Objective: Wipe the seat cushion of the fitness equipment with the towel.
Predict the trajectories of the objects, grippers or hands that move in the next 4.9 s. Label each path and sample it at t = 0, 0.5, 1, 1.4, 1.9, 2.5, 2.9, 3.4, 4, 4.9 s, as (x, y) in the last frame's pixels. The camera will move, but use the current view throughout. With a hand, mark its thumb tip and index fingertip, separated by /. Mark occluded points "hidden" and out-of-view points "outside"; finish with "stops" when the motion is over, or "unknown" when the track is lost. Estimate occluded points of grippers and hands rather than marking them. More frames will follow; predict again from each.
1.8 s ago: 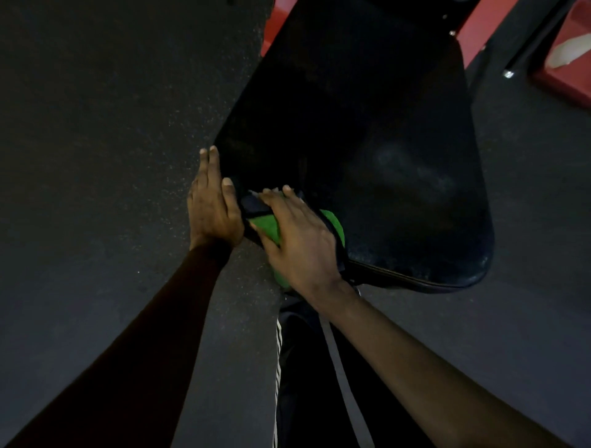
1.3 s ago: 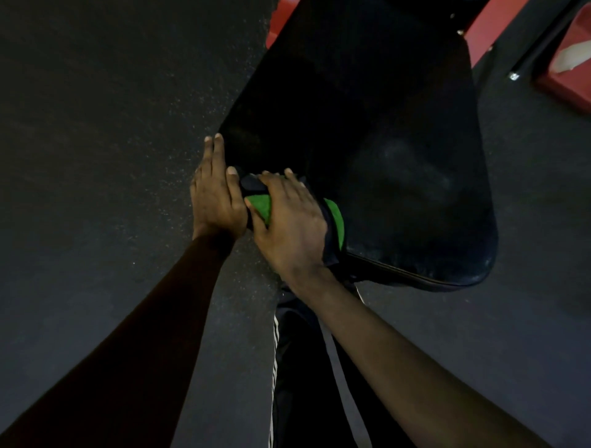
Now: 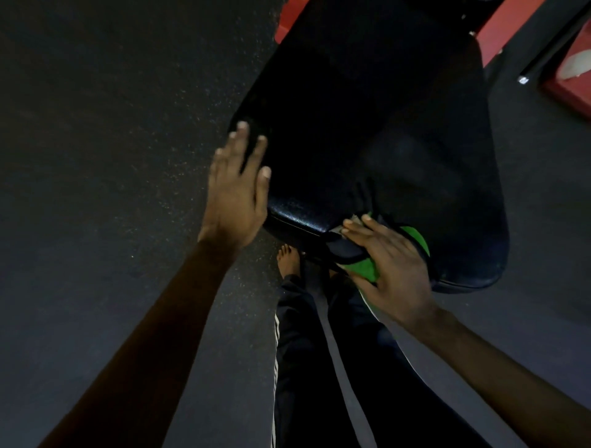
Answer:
green and dark grey towel: (374, 251) (383, 258) (351, 221) (383, 240) (446, 271) (475, 278) (468, 228) (464, 249) (483, 266) (494, 246)
left hand: (269, 171)/(263, 141) (283, 185)/(287, 161) (281, 183)/(288, 157) (280, 183)/(286, 157) (324, 208)/(330, 180) (362, 238)/(370, 211) (377, 237)/(372, 211) (376, 237)/(371, 210) (373, 237)/(370, 210) (463, 247)/(451, 228)
right hand: (343, 264)/(344, 224) (358, 266)/(361, 226) (326, 205)/(337, 176) (347, 223)/(359, 194) (424, 268)/(429, 232) (454, 269)/(463, 238) (456, 204)/(464, 198) (442, 221)/(450, 207) (469, 240)/(478, 224) (493, 224)/(498, 218)

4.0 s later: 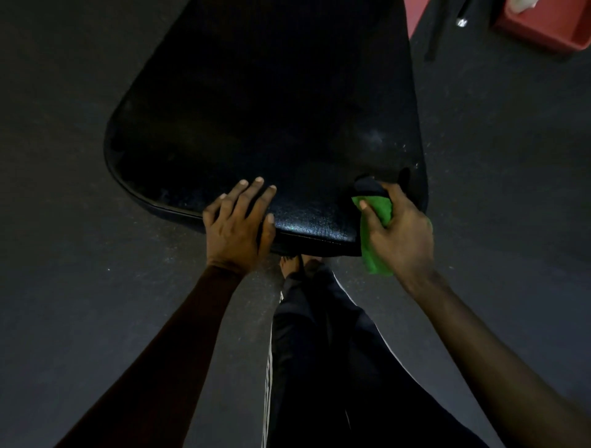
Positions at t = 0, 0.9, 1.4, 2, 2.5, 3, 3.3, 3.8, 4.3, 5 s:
green and dark grey towel: (381, 222) (404, 201) (407, 185) (400, 174) (380, 133) (389, 166) (371, 125) (381, 147) (384, 142) (376, 115)
left hand: (266, 211)/(263, 184) (362, 206)/(356, 189) (360, 208)/(355, 182) (364, 207)/(356, 169) (365, 207)/(356, 169) (364, 208)/(356, 169) (364, 207)/(356, 169) (363, 209)/(354, 170) (365, 208)/(356, 170) (369, 208)/(355, 169)
right hand: (363, 198)/(372, 180) (396, 178)/(404, 171) (385, 192)/(418, 153) (390, 192)/(398, 149) (371, 136)/(378, 105) (382, 160)/(384, 129) (365, 128)/(368, 99) (369, 145)/(376, 116) (375, 138)/(378, 112) (372, 116)/(370, 94)

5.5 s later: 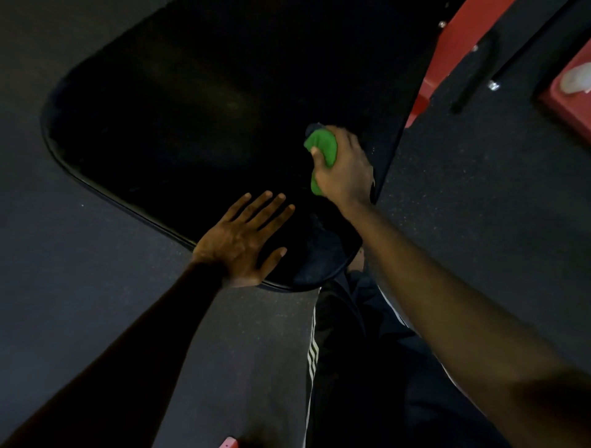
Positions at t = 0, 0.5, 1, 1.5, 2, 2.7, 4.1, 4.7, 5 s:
green and dark grey towel: (326, 158) (331, 200) (315, 153) (308, 174) (300, 214) (193, 177) (128, 164) (97, 169) (129, 176)
left hand: (282, 247)/(286, 204) (282, 247)/(286, 202) (282, 246)/(284, 200) (224, 214)/(193, 194) (205, 224)/(164, 224) (205, 225)/(164, 223) (210, 225)/(167, 222) (209, 224)/(167, 222) (201, 226)/(161, 224)
right hand: (314, 151)/(327, 131) (318, 191)/(328, 163) (304, 149)/(312, 128) (295, 175)/(294, 145) (281, 218)/(270, 189) (162, 180)/(148, 154) (100, 166)/(83, 143) (72, 178)/(45, 160) (109, 185)/(83, 170)

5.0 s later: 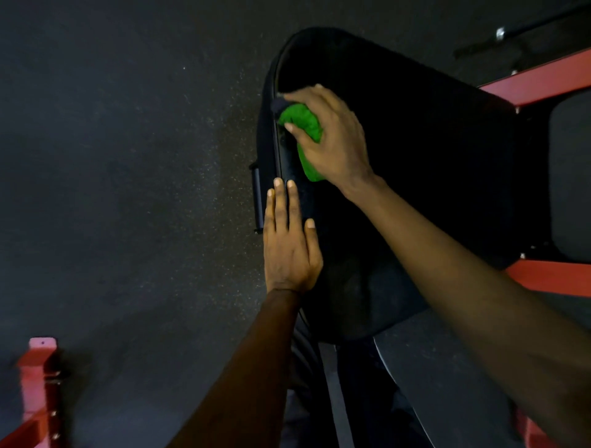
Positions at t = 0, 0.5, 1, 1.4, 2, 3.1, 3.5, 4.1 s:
green and dark grey towel: (308, 136) (341, 302) (307, 227) (334, 334) (337, 327) (392, 299) (401, 276) (430, 284)
left hand: (307, 217)/(285, 184) (290, 217)/(279, 188) (267, 171)/(265, 141) (299, 206)/(284, 169) (300, 202)/(285, 164) (360, 287)/(356, 258) (361, 288)/(358, 258) (407, 315)/(408, 281)
right hand: (292, 126)/(289, 99) (322, 294)/(320, 269) (290, 216)/(292, 187) (316, 330)/(312, 302) (324, 320)/(324, 291) (385, 287)/(400, 263) (395, 267)/(416, 244) (431, 275)/(447, 255)

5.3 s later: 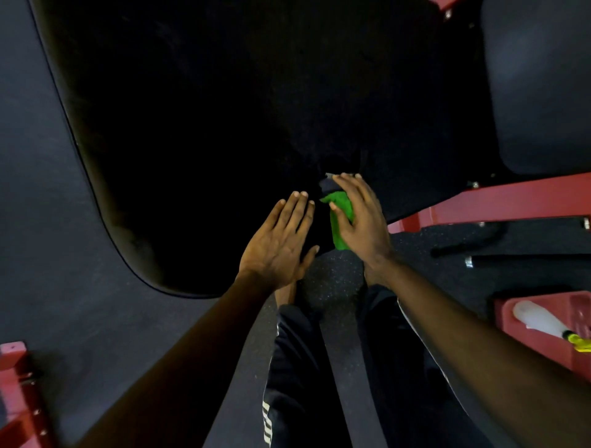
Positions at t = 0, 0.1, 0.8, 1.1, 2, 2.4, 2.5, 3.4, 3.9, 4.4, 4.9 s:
green and dark grey towel: (342, 212) (334, 185) (335, 192) (318, 136) (315, 139) (301, 91) (298, 123) (341, 117) (349, 179) (345, 185) (334, 188)
left hand: (317, 242)/(306, 198) (317, 242)/(305, 199) (317, 241)/(307, 198) (318, 240)/(307, 195) (315, 235)/(304, 195) (315, 233)/(304, 194) (315, 233)/(304, 194) (313, 231)/(304, 194) (310, 110)/(308, 79) (322, 93)/(319, 64) (323, 90)/(319, 62)
right hand: (334, 200)/(337, 173) (327, 176)/(330, 151) (327, 178)/(329, 152) (310, 128)/(311, 100) (296, 143)/(306, 105) (289, 90)/(295, 60) (286, 128)/(285, 95) (336, 113)/(339, 81) (343, 185)/(337, 150) (337, 184)/(337, 153) (328, 189)/(333, 155)

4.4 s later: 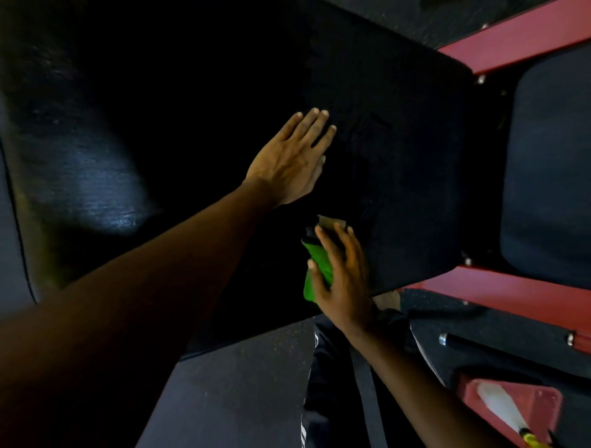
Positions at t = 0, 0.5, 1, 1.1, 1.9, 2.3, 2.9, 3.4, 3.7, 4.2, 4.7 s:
green and dark grey towel: (323, 260) (311, 263) (289, 282) (320, 253) (310, 265) (330, 248) (344, 226) (349, 145) (380, 115) (376, 107) (364, 145)
left hand: (320, 156)/(324, 122) (322, 154)/(325, 121) (321, 154)/(324, 121) (322, 155)/(325, 121) (322, 154)/(327, 119) (323, 154)/(327, 119) (324, 153)/(329, 117) (325, 152)/(324, 109) (325, 152)/(324, 108) stops
right hand: (315, 256)/(323, 224) (304, 262)/(317, 227) (290, 279)/(290, 238) (318, 245)/(328, 213) (309, 262)/(311, 221) (325, 247)/(348, 215) (338, 216)/(355, 190) (346, 128)/(360, 108) (380, 96)/(395, 79) (374, 89)/(388, 66) (358, 134)/(370, 106)

